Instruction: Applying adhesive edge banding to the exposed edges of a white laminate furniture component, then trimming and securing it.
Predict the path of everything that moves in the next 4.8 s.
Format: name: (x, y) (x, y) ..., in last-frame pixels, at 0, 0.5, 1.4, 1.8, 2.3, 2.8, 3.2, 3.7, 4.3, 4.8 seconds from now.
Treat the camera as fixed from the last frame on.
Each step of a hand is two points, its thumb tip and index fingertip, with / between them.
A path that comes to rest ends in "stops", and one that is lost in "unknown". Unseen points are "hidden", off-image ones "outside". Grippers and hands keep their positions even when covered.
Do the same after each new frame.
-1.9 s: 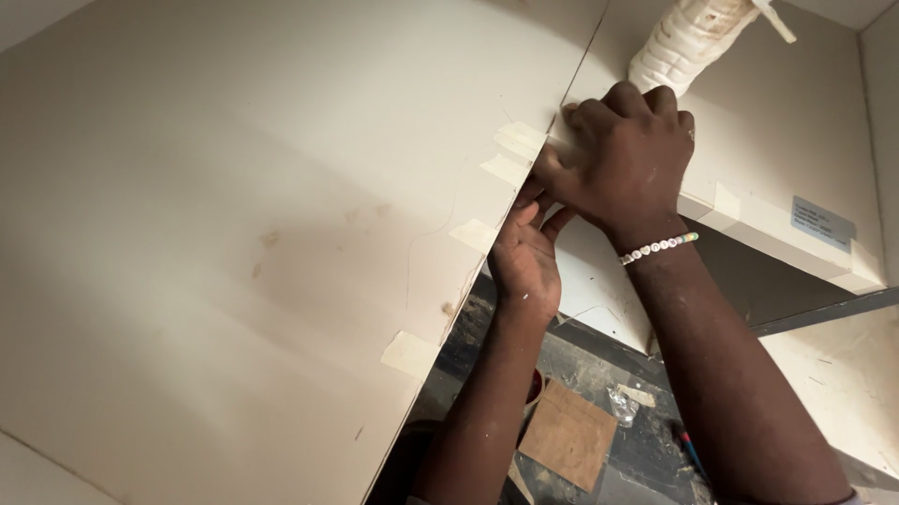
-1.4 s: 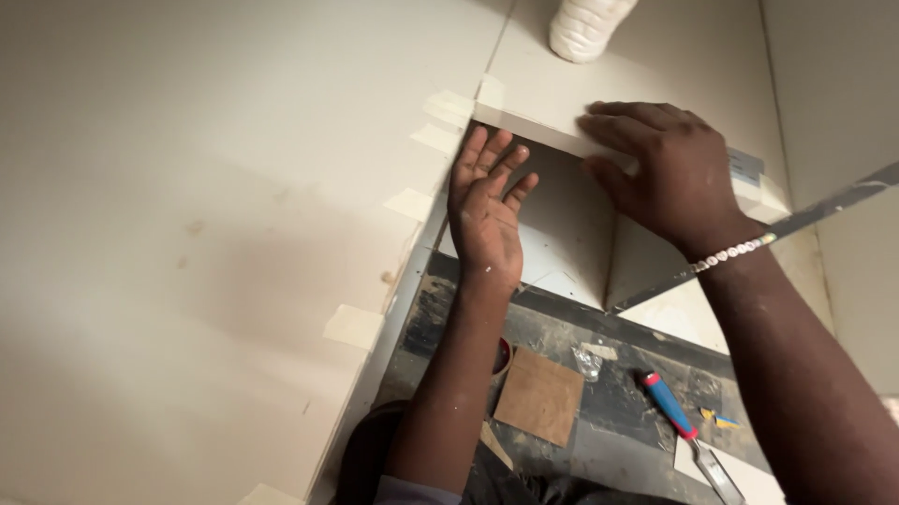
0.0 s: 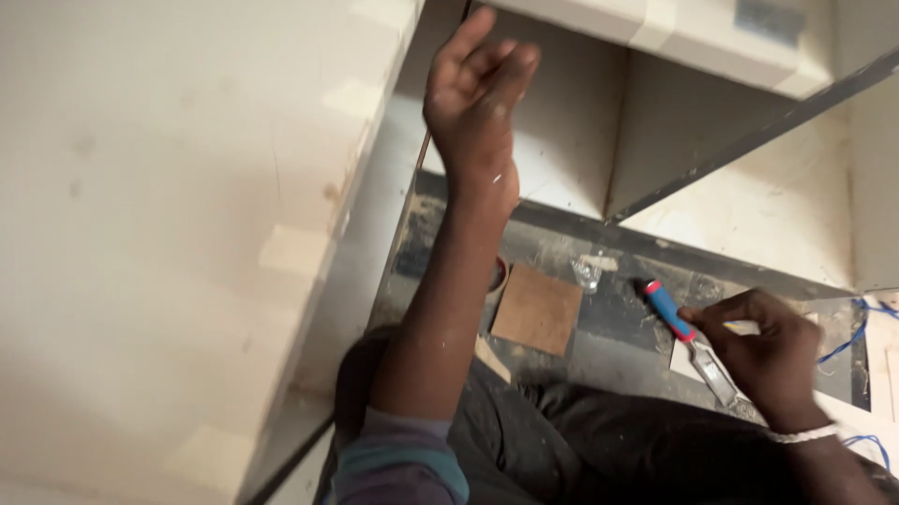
masking tape roll with red core: (497, 275) (497, 275) (472, 234) (571, 120) (628, 100) (542, 27) outside (544, 26) (540, 161) outside
left hand: (526, 60)/(488, 17) (519, 115)/(526, 101) (500, 99)/(483, 112) (565, 165)/(534, 118) (571, 101)/(556, 104) outside outside outside outside (751, 116)/(729, 84)
right hand: (693, 312)/(712, 315) (601, 321)/(632, 332) (501, 281)/(490, 271) (570, 189)/(566, 181) (579, 195)/(612, 137) (541, 25)/outside outside outside/(546, 0) (507, 159)/(504, 164) (718, 147)/(819, 88)

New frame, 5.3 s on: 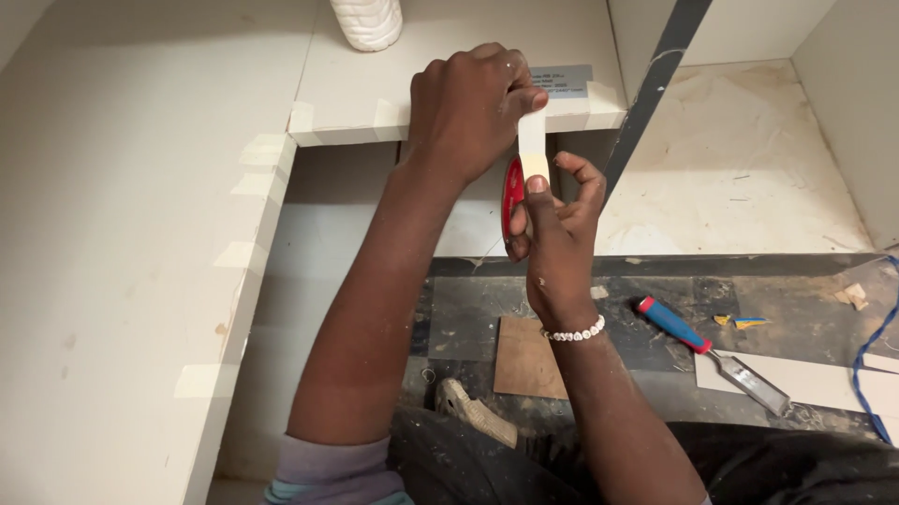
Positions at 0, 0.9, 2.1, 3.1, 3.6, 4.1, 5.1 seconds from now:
masking tape roll with red core: (524, 201) (523, 181) (660, 181) (763, 366) (765, 367) (758, 359) (680, 369)
left hand: (544, 98)/(519, 97) (542, 142)/(531, 75) (516, 121)/(519, 72) (533, 164)/(508, 89) (572, 193)/(536, 87) (577, 199)/(576, 132) (546, 343)/(554, 340)
right hand: (537, 179)/(556, 160) (528, 142)/(523, 143) (687, 128)/(689, 136) (745, 384)/(747, 357) (742, 379)/(751, 371) (751, 384)/(741, 356) (676, 410)/(660, 394)

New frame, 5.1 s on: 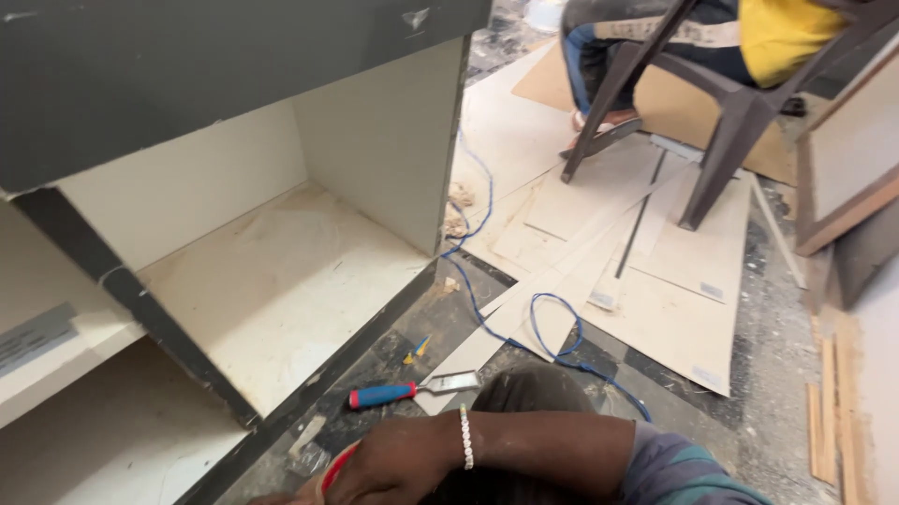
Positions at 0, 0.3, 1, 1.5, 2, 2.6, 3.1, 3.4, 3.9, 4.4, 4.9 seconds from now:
masking tape roll with red core: (341, 471) (349, 422) (319, 466) (287, 469) (266, 440) (278, 434) (277, 434) (302, 440) (398, 393) (395, 400) (398, 392)
crumpled scrap of masking tape: hidden (289, 470) (304, 491) (257, 489) (163, 466) outside outside outside outside outside outside
left hand: outside/(302, 501) (279, 477)/(282, 475) (330, 489)/(309, 459) (257, 482)/(266, 480) outside/(137, 486) outside outside outside outside outside outside
right hand: outside (348, 473)/(340, 464) (345, 481)/(331, 480) outside/(294, 489) (250, 461)/(259, 435) (264, 455)/(277, 430) (265, 464)/(282, 444) (307, 477)/(312, 450) (391, 413)/(402, 397) (385, 423)/(392, 401) (395, 411)/(397, 392)

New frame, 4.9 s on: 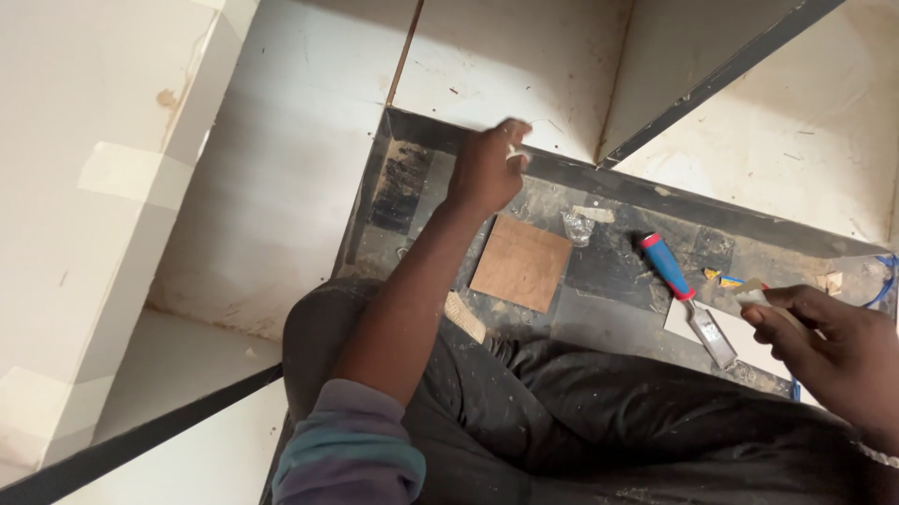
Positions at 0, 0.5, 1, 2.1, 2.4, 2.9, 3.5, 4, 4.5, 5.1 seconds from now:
masking tape roll with red core: (771, 309) (757, 310) (688, 250) (688, 258) (651, 258) (679, 239) (660, 91) (653, 18) (656, 27) (644, 65)
crumpled scrap of masking tape: (515, 151) (520, 177) (527, 181) hidden hidden (471, 277) stops
left hand: (526, 155)/(526, 135) (540, 147)/(540, 119) (618, 197)/(558, 168) (552, 151)/(567, 122) (636, 217)/(623, 113) (676, 154)/(643, 147) outside outside outside outside
right hand: (752, 317)/(758, 305) (747, 320)/(750, 309) (669, 284)/(671, 278) (676, 282)/(676, 260) (652, 314)/(671, 193) (689, 316)/(786, 134) (711, 40)/(740, 15) outside outside outside/(674, 12)

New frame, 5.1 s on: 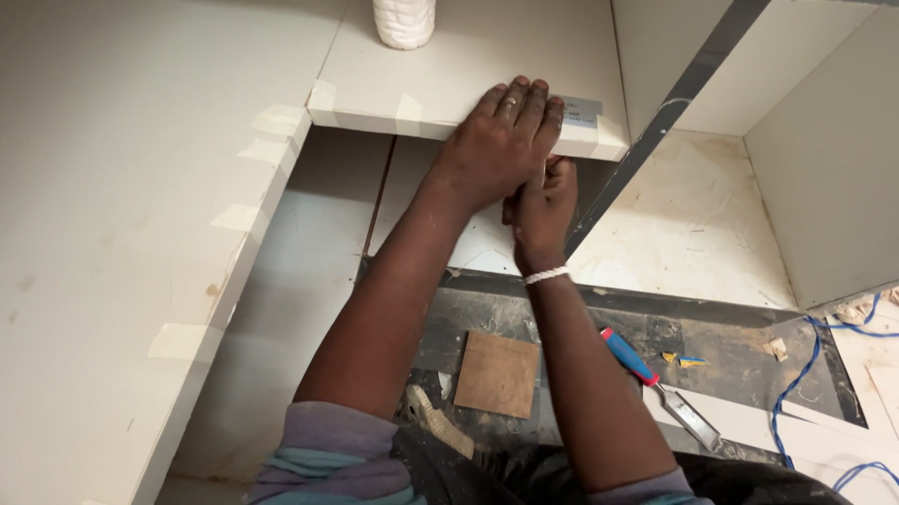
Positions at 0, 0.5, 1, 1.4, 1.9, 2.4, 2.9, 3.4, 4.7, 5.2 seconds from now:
masking tape roll with red core: (523, 199) (562, 304) (646, 360) (648, 367) (662, 362) (660, 360) (665, 357) (654, 353) (666, 331) (664, 335)
left hand: (538, 134)/(552, 95) (582, 159)/(579, 99) (606, 146)/(596, 126) (603, 165)/(606, 129) (604, 165)/(609, 124) (589, 155)/(598, 141) (523, 149)/(511, 90) (402, 122)/(391, 99) (401, 165)/(323, 120) (389, 169)/(311, 120)
right hand: (533, 157)/(532, 165) (531, 329)/(538, 314) (618, 384)/(620, 376) (621, 398)/(621, 389) (631, 394)/(629, 384) (632, 390)/(632, 378) (642, 378)/(641, 369) (629, 377)/(636, 374) (646, 355)/(642, 348) (650, 355)/(648, 349)

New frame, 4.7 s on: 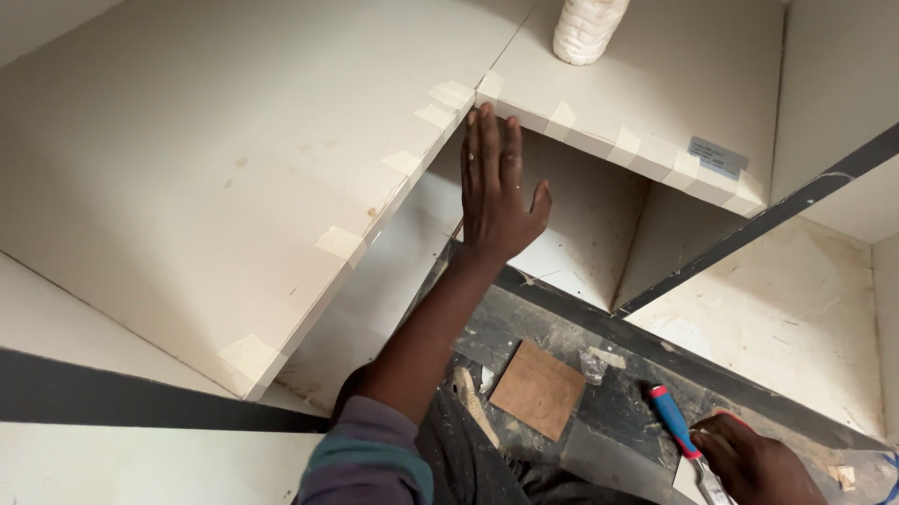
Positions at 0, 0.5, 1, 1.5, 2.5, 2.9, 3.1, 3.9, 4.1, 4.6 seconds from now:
masking tape roll with red core: (726, 425) (719, 431) (711, 431) (709, 432) (715, 437) (713, 436) (711, 437) (705, 439) (711, 442) (707, 450)
left hand: (542, 176)/(510, 114) (530, 176)/(492, 112) (539, 180)/(503, 110) (524, 172)/(490, 123) (502, 162)/(481, 124) (486, 156)/(467, 114) (508, 168)/(475, 116) (564, 186)/(569, 132) (543, 176)/(554, 117) (594, 204)/(622, 155)
right hand: (697, 441)/(694, 434) (698, 445)/(696, 439) (691, 443)/(692, 441) (688, 442)/(690, 440) (691, 457)/(680, 446) (688, 457)/(678, 445) (683, 454)/(675, 445) (671, 449)/(682, 451) (674, 453)/(685, 448) (670, 461)/(674, 452)

